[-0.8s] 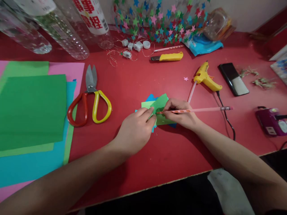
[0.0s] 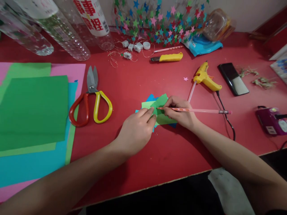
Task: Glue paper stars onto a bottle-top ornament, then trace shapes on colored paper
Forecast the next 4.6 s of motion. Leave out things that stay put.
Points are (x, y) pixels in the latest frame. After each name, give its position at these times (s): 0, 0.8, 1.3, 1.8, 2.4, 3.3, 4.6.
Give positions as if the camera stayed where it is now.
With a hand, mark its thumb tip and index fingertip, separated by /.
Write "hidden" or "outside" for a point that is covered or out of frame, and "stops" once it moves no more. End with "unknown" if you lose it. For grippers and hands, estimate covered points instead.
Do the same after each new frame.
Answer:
pink pencil: (195, 110) (197, 111) (192, 115) (197, 112) (195, 117) (176, 120) (188, 117)
small dark green paper piece: (159, 103) (159, 104) (159, 103) (160, 103) (160, 104) (160, 107) (150, 89)
light green paper strip: (160, 115) (160, 115) (160, 115) (160, 115) (160, 115) (160, 115) (170, 119)
left hand: (150, 121)/(155, 115) (151, 121)/(155, 116) (150, 120)/(154, 117) (150, 121)/(155, 117) (150, 120)/(155, 117) (150, 121)/(154, 117) (156, 121)/(156, 108)
right hand: (165, 109)/(167, 111) (166, 112)/(168, 113) (163, 114)/(164, 115) (168, 110)/(170, 111) (166, 115)/(167, 116) (161, 114)/(158, 103) (173, 99)/(169, 97)

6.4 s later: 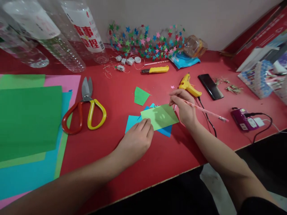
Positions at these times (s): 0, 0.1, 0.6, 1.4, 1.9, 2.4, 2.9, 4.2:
pink pencil: (199, 108) (191, 106) (180, 112) (173, 112) (174, 112) (175, 112) (177, 111) (175, 118)
right hand: (172, 97)/(170, 96) (163, 103)/(163, 102) (153, 110)/(155, 110) (150, 115)/(153, 117) (151, 115)/(153, 116) (151, 113)/(154, 115) (153, 115)/(156, 116) (150, 116)/(154, 119)

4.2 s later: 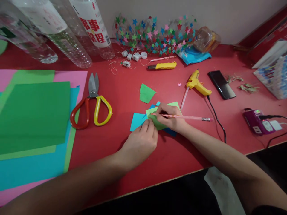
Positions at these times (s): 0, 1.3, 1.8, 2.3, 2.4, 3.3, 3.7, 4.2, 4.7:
pink pencil: (182, 117) (186, 111) (184, 111) (185, 111) (185, 111) (188, 111) (186, 112) (185, 115) (189, 113)
left hand: (150, 132)/(154, 123) (149, 133)/(155, 123) (147, 132)/(153, 124) (139, 125)/(151, 123) (139, 125)/(151, 125) stops

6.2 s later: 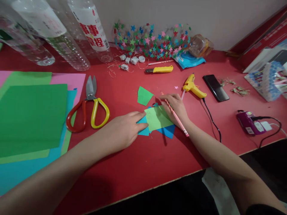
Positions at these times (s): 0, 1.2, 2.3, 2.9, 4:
pink pencil: (175, 115) (184, 115) (181, 118) (184, 117) (179, 124)
left hand: (137, 128)/(145, 128) (149, 124)/(147, 117) (144, 123)/(148, 114) (143, 123)/(148, 114) (144, 121)/(148, 115)
right hand: (161, 103)/(158, 101) (158, 119)/(159, 119) (156, 122)/(158, 124) (159, 122)/(161, 123) (152, 125)/(156, 127)

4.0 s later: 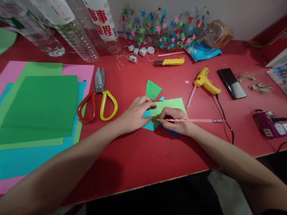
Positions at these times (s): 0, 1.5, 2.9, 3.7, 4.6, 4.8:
pink pencil: (190, 121) (195, 109) (193, 108) (197, 108) (191, 112) (195, 111)
right hand: (161, 120)/(164, 122) (167, 109)/(169, 113) (166, 109)/(168, 110) (168, 108)/(171, 110) (164, 108)/(167, 111) (167, 108)/(170, 109)

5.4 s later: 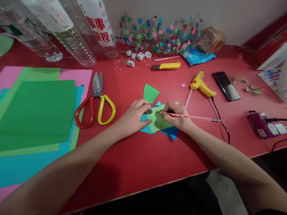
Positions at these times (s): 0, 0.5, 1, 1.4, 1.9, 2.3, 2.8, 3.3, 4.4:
pink pencil: (191, 117) (197, 106) (194, 115) (193, 113) (192, 113) (191, 114) (195, 113) (192, 117) (195, 116)
right hand: (163, 113)/(166, 115) (167, 104)/(168, 109) (165, 117)/(168, 118) (167, 117)/(167, 119) (166, 117)/(168, 118) (164, 114)/(167, 115) (168, 117)/(170, 117) (164, 118)/(167, 119) (167, 115)/(170, 116)

